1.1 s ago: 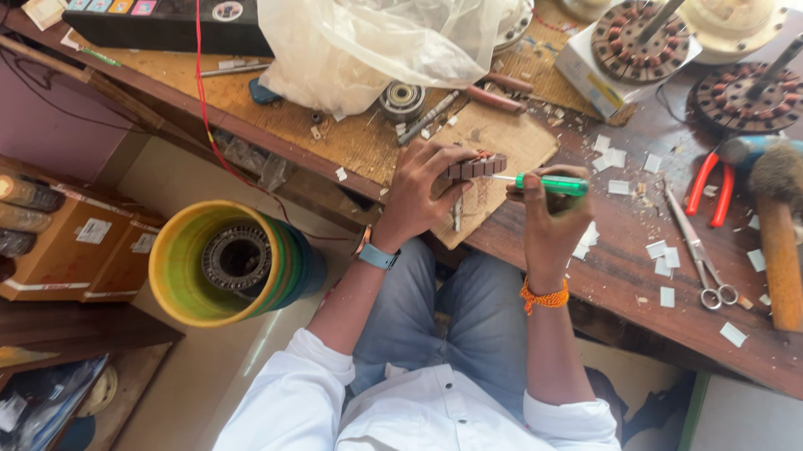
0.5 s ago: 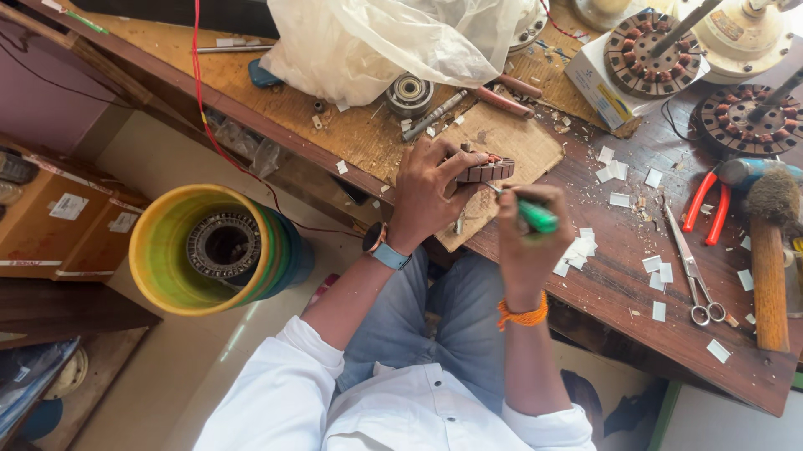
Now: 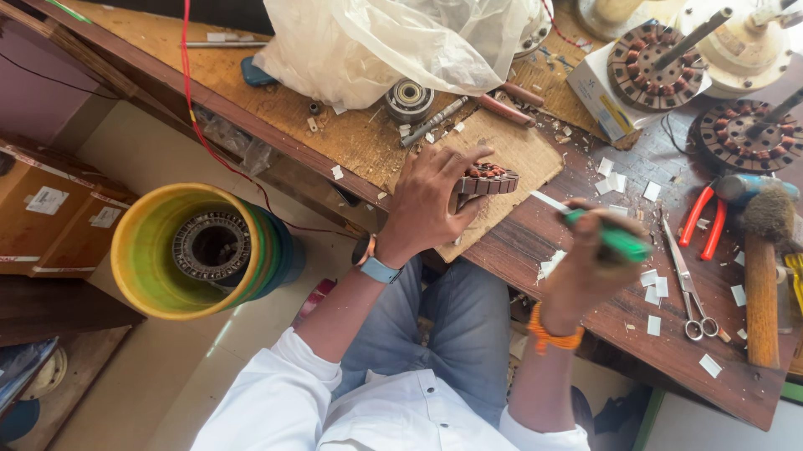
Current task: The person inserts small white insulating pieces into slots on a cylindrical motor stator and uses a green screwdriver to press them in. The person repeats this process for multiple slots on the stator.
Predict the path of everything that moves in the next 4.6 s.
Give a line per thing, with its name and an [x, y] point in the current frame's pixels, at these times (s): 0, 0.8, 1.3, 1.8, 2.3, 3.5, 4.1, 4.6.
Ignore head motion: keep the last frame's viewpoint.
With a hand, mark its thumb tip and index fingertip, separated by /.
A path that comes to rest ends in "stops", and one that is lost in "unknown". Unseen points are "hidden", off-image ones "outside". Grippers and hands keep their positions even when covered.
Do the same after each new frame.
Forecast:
motor stator with copper windings and shaft: [483, 180] [469, 158] [465, 157] [461, 160] [455, 161] [472, 184] [481, 188] [480, 182]
green screwdriver: [600, 232] [564, 183] [555, 185] [541, 159] [528, 154] [536, 229] [558, 239] [584, 208]
left hand: [479, 204]/[490, 148] [467, 189]/[477, 143] [462, 189]/[476, 146] [463, 192]/[478, 150] [461, 194]/[471, 148] [464, 195]/[492, 136] [480, 207]/[498, 140] [477, 202]/[497, 143]
right hand: [580, 214]/[590, 210] [533, 174]/[554, 167] [522, 180]/[544, 171] [509, 159]/[527, 145] [496, 155]/[514, 139] [511, 211]/[529, 206] [541, 223]/[553, 219] [568, 194]/[578, 191]

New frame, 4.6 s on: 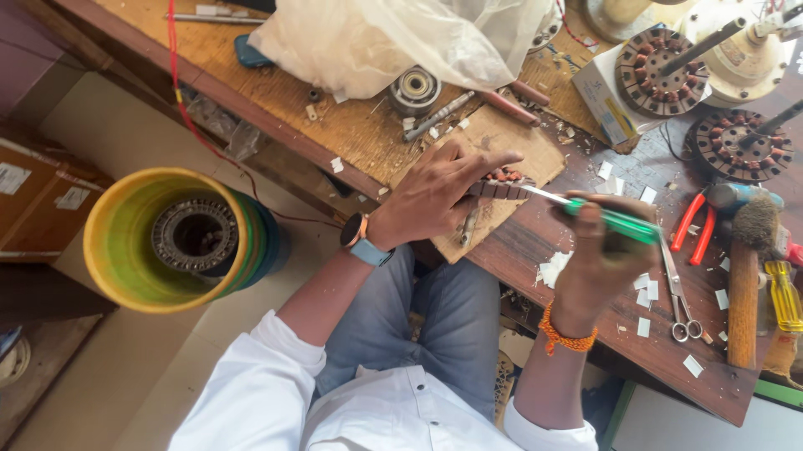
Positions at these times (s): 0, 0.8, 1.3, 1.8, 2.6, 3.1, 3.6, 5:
motor stator with copper windings and shaft: [497, 185] [494, 176] [493, 175] [505, 185] [494, 185] [453, 179] [477, 194] [493, 202]
green screwdriver: [602, 217] [575, 191] [551, 196] [550, 164] [721, 297] [662, 262] stops
left hand: [491, 205]/[520, 146] [481, 194]/[506, 122] [482, 191]/[510, 153] [481, 187]/[498, 166] [487, 204]/[493, 166] [455, 146]/[445, 117] [463, 198]/[449, 158] [439, 295]/[443, 292]
right hand: [590, 203]/[597, 199] [550, 179]/[569, 174] [517, 190]/[538, 174] [523, 168]/[539, 153] [712, 285]/[712, 273] [696, 273]/[705, 275] [509, 225]/[520, 200] [620, 312]/[649, 288]

